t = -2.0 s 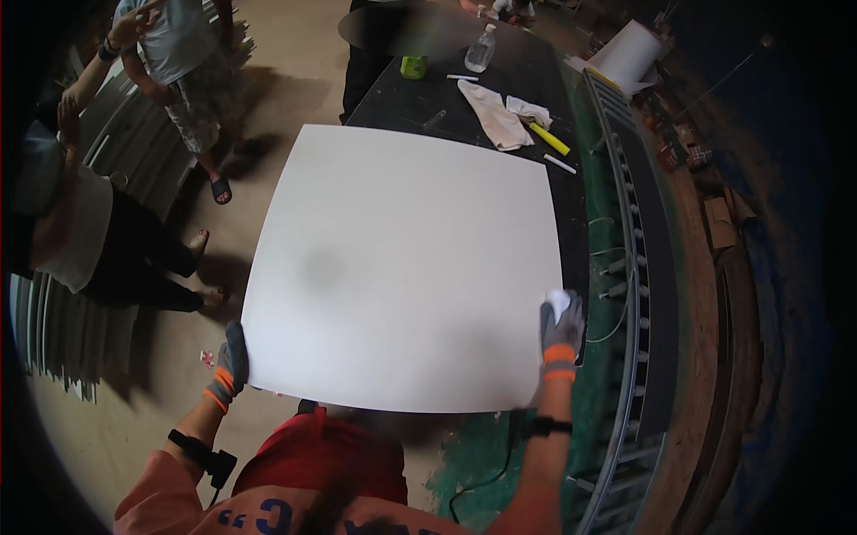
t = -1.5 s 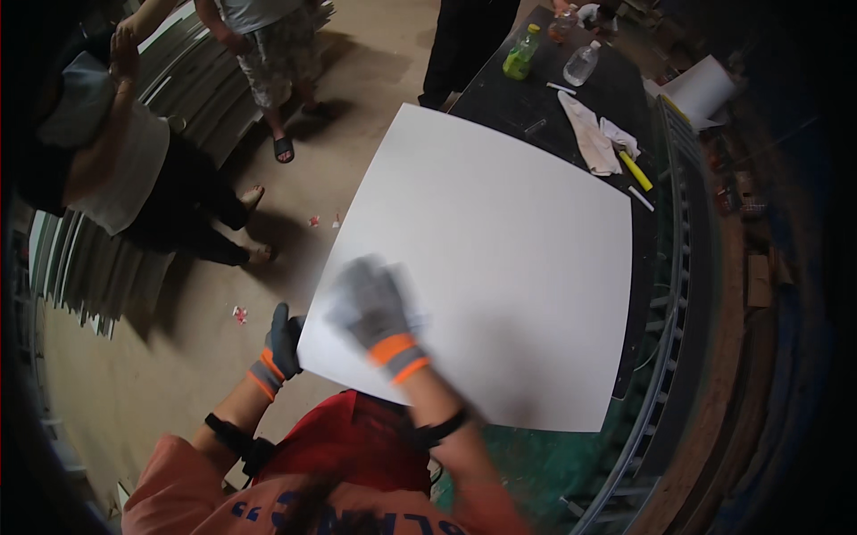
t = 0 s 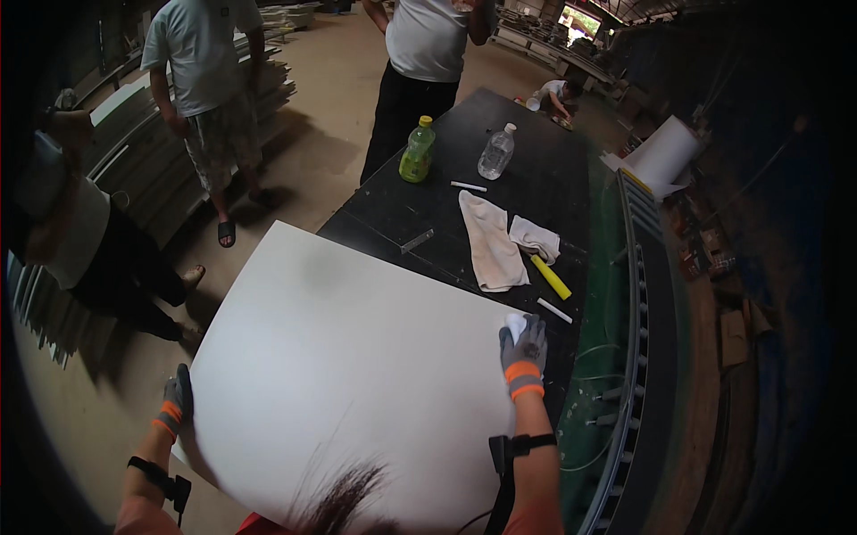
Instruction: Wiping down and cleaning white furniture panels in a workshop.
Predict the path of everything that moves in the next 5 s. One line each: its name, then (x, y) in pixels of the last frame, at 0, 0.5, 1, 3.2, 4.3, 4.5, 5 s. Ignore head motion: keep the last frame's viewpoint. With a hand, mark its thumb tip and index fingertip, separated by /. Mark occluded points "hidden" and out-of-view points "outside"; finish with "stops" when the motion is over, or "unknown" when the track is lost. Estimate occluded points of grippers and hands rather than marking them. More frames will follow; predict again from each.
large white furniture panel: (362, 381) (362, 385) (366, 405) (310, 379) (310, 379) (329, 380) (338, 390)
white wiping cloth: (518, 328) outside outside (249, 358) (336, 492) (405, 499) (449, 520)
left hand: (184, 366)/(186, 384) (189, 352)/(199, 360) (178, 347)/(195, 363) (144, 414)/(170, 424) (190, 360)/(211, 372) (208, 366)/(217, 370) (203, 356)/(214, 369)
right hand: (505, 332)/(528, 317) outside outside (242, 374)/(231, 348) (359, 481)/(347, 469) (410, 480)/(389, 469) (470, 517)/(453, 507)

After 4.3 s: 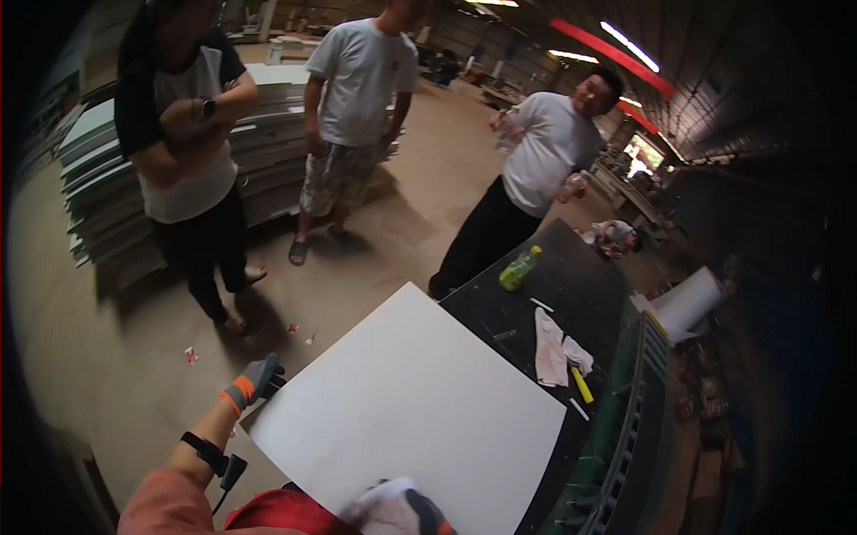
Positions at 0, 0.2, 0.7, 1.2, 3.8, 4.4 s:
large white furniture panel: (415, 415) (423, 416) (423, 426) (424, 441) hidden (24, 226)
white wiping cloth: (384, 507) (447, 521) outside outside (135, 387) (95, 222)
left hand: (274, 355)/(281, 371) (302, 369)/(298, 374) (296, 358)/(292, 372) (315, 319)/(315, 337) unknown
right hand: (415, 501)/(400, 490) (458, 506)/(440, 496) outside outside (125, 362)/(132, 364) (97, 197)/(99, 212)

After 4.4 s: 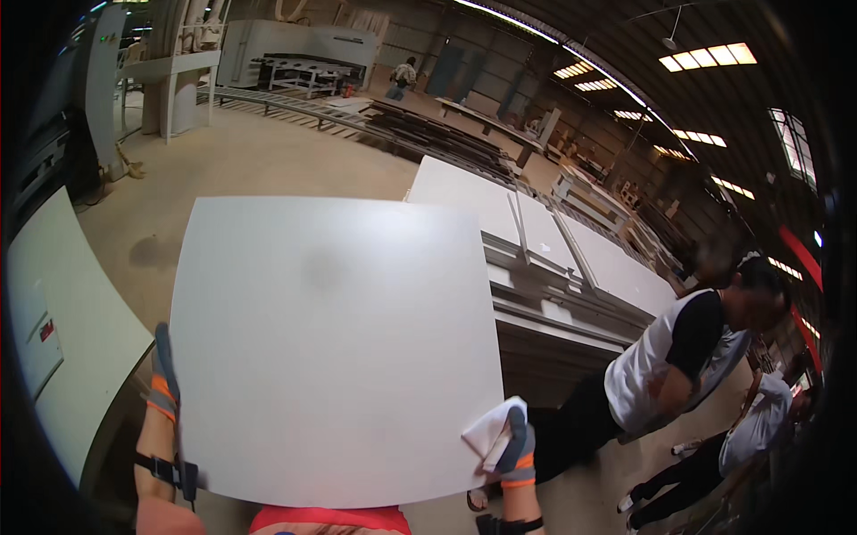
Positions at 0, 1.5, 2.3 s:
large white furniture panel: (335, 341) (459, 209) (469, 224)
white wiping cloth: (493, 432) (548, 285) (569, 295)
left hand: (163, 322)/(188, 330) (385, 174)/(388, 183) (398, 165)/(403, 176)
right hand: (515, 407)/(499, 416) (564, 270)/(564, 277) (591, 285)/(582, 282)

